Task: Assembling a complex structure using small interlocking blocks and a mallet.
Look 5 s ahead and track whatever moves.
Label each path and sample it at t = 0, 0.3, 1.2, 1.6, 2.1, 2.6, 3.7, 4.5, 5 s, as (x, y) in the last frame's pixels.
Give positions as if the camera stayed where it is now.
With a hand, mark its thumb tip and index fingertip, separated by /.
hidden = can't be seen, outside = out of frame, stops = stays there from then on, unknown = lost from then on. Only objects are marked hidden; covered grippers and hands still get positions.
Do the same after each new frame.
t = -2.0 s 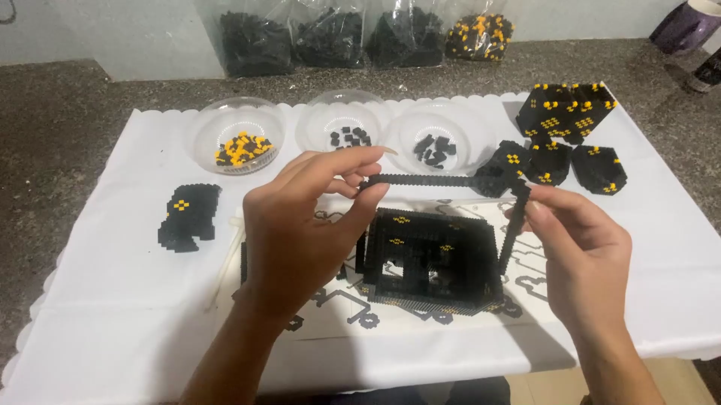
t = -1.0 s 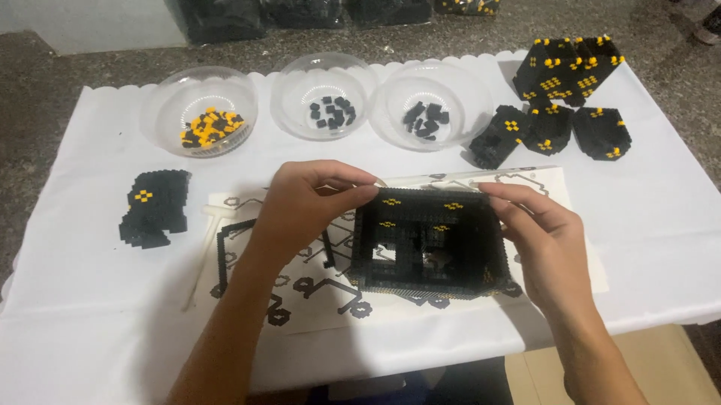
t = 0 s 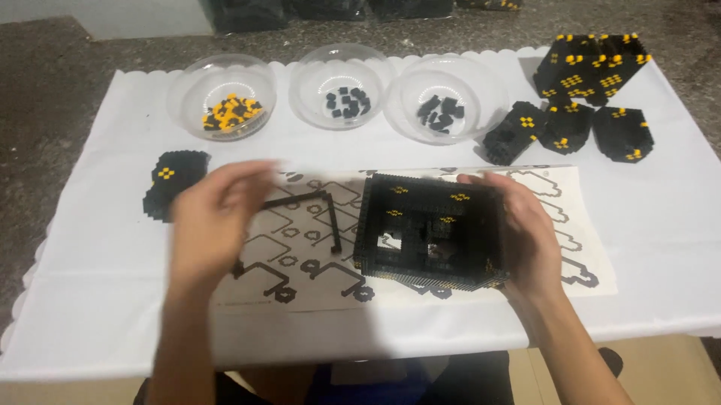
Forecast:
black block box with yellow flowers: (429, 232) (429, 239) (431, 248) (428, 250) (432, 252) (432, 251) (426, 251) (428, 253) (441, 244)
small white mallet: (216, 230) (216, 230) (329, 178) (371, 171) (347, 171) (331, 171) (314, 239) (334, 180) (377, 155)
left hand: (269, 179)/(272, 165) (228, 241)/(211, 229) (293, 203)/(305, 233) (347, 188)/(349, 174) (321, 188)/(330, 176) (300, 199)/(322, 178) (268, 284)/(290, 247) (323, 221)/(351, 223) (353, 184)/(380, 183)
right hand: (513, 206)/(480, 176) (511, 325)/(497, 173) (464, 296)/(481, 200) (451, 293)/(480, 199) (452, 291)/(480, 200) (449, 291)/(480, 197) (454, 305)/(482, 205) (435, 338)/(517, 210) (421, 329)/(537, 227)

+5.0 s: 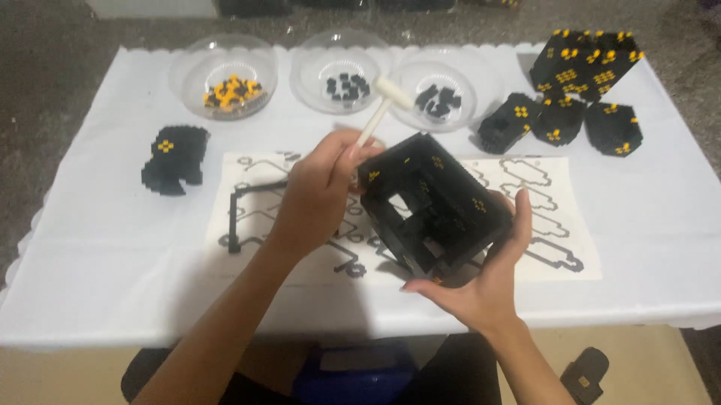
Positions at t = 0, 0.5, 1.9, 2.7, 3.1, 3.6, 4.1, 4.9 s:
black block box with yellow flowers: (434, 206) (424, 178) (419, 179) (419, 180) (419, 181) (420, 182) (420, 182) (426, 187)
small white mallet: (375, 118) (343, 141) (375, 126) (352, 124) (395, 93) (433, 106) (459, 85) (473, 140)
left hand: (351, 146)/(377, 149) (326, 177)/(343, 167) (340, 131)/(360, 129) (320, 122)/(330, 124) (369, 93)/(387, 93) (405, 104)/(414, 108) (419, 88)/(439, 88) (432, 141)/(443, 143)
right hand: (412, 293)/(528, 196) (444, 219)/(459, 128) (444, 223)/(454, 125) (441, 224)/(455, 123) (444, 224)/(455, 124) (447, 221)/(455, 119) (448, 224)/(454, 123) (449, 220)/(457, 128)

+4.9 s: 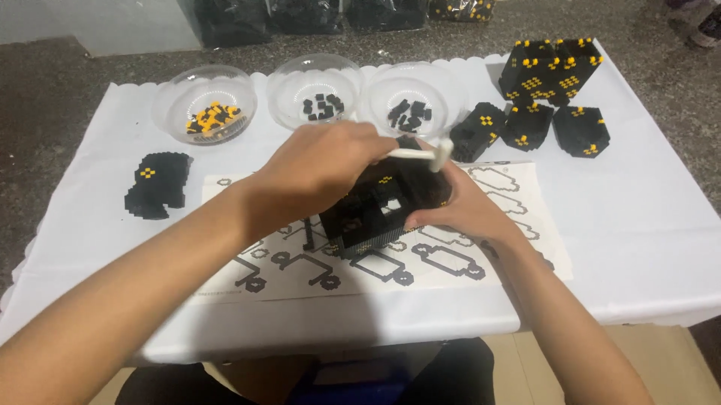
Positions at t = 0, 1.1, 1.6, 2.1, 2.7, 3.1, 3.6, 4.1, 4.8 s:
small white mallet: (413, 154) (416, 134) (417, 176) (424, 153) (415, 170) (293, 82) (297, 133) (310, 141) (302, 143)
left hand: (374, 158)/(389, 159) (380, 137)/(397, 136) (373, 180)/(381, 184) (398, 141)/(388, 167) (390, 169)/(381, 189) (277, 116)/(288, 101) (287, 147)/(303, 140) (289, 159)/(308, 160) (277, 147)/(289, 149)
right hand: (407, 230)/(412, 143) (411, 230)/(417, 148) (407, 232)/(410, 143) (408, 235)/(407, 160) (411, 231)/(412, 144) (395, 232)/(408, 141) (399, 231)/(408, 143) (398, 210)/(403, 138) (414, 205)/(411, 160)

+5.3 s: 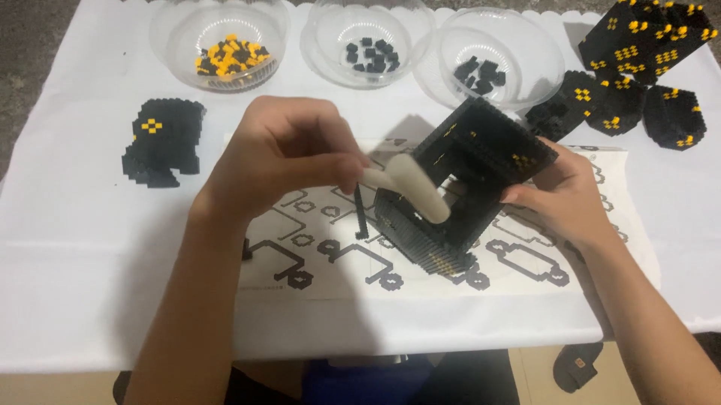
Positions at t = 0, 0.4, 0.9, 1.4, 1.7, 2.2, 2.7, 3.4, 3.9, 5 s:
black block box with yellow flowers: (464, 183) (465, 180) (457, 182) (458, 182) (461, 181) (458, 179) (460, 182) (458, 181) (446, 181) (453, 164)
small white mallet: (391, 182) (436, 202) (436, 264) (427, 260) (437, 231) (386, 216) (358, 201) (223, 196) (198, 203) (193, 217)
left hand: (362, 170)/(355, 169) (377, 237)/(399, 212) (382, 314)/(393, 275) (378, 312)/(395, 260) (375, 309)/(395, 240) (334, 283)/(348, 219) (319, 257)/(331, 204) (211, 221)/(217, 198) (175, 241)/(183, 199) (422, 179)/(385, 113)
right hand: (502, 194)/(504, 159) (500, 191)/(504, 155) (496, 196)/(500, 160) (497, 198)/(500, 159) (496, 194)/(498, 156) (497, 192)/(501, 158) (500, 195)/(500, 153) (475, 248)/(485, 142) (463, 238)/(485, 177) (468, 192)/(491, 170)

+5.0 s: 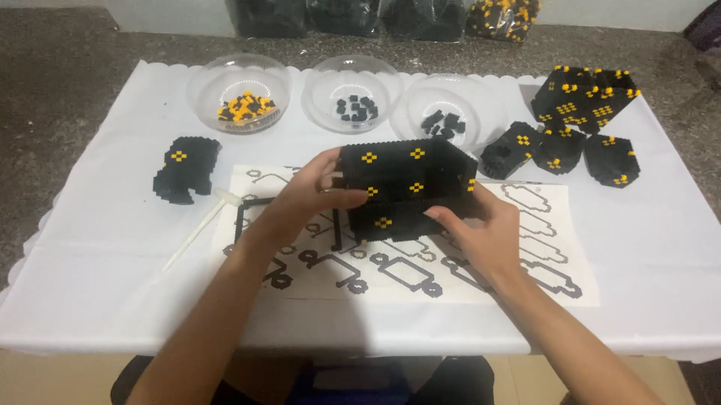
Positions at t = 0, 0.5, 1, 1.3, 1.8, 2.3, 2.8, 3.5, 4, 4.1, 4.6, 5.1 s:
black block box with yellow flowers: (407, 190) (417, 188) (434, 185) (425, 191) (404, 213) (407, 213) (405, 213) (393, 215) (399, 213) stops
small white mallet: (199, 227) (199, 227) (199, 227) (199, 227) (199, 227) (199, 227) (199, 227) (199, 227) (183, 208) (209, 198) (453, 235) (440, 245)
black U-shaped block frame: (261, 201) (261, 201) (279, 195) (272, 169) (398, 143) (412, 163) (412, 164) hidden hidden hidden hidden hidden
left hand: (370, 196)/(356, 151) (365, 195)/(366, 142) (281, 209)/(289, 192) (272, 182)/(285, 169) (389, 147)/(400, 153) (393, 171)/(391, 189) (395, 170)/(395, 187) (193, 241)/(181, 215) (155, 239)/(170, 225) (175, 229)/(199, 221) (370, 275)/(413, 247) (358, 285)/(403, 251)
right hand: (422, 213)/(445, 198) (454, 209)/(459, 170) (463, 201)/(458, 177) (451, 214)/(447, 182) (427, 261)/(424, 222) (471, 283)/(462, 157) (449, 251)/(452, 164) (447, 267)/(454, 162) (449, 267)/(462, 166) (445, 265)/(444, 193) (440, 261)/(441, 215) (442, 260)/(439, 216)

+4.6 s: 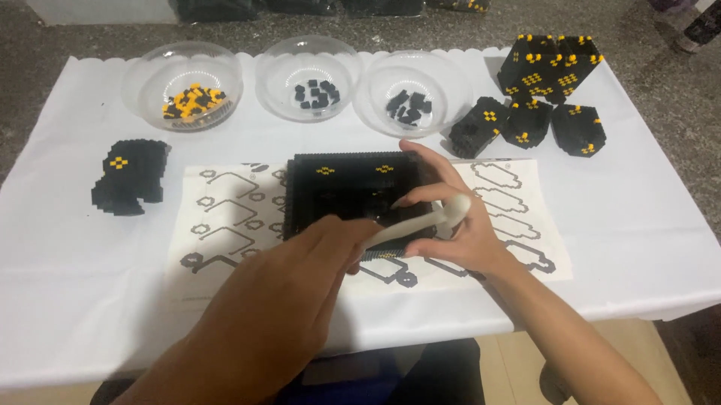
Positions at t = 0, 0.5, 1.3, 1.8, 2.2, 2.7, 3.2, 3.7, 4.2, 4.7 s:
small white mallet: (412, 225) (404, 236) (423, 163) (416, 167) (417, 174) (415, 160) (399, 159) (411, 115) (389, 148) (387, 132)
left hand: (327, 278)/(371, 242) (319, 288)/(364, 246) (348, 200)/(368, 194) (366, 191)/(377, 185) (370, 202)/(377, 193) (351, 203)/(369, 196) (338, 184)/(347, 190) (388, 150)/(361, 153) (367, 175)/(342, 177) (351, 145)/(337, 156)
right hand: (403, 253)/(400, 204) (405, 252)/(399, 205) (406, 253)/(433, 135) (410, 251)/(424, 139) (409, 251)/(420, 142) (406, 251)/(418, 147) (409, 251)/(417, 152) stops

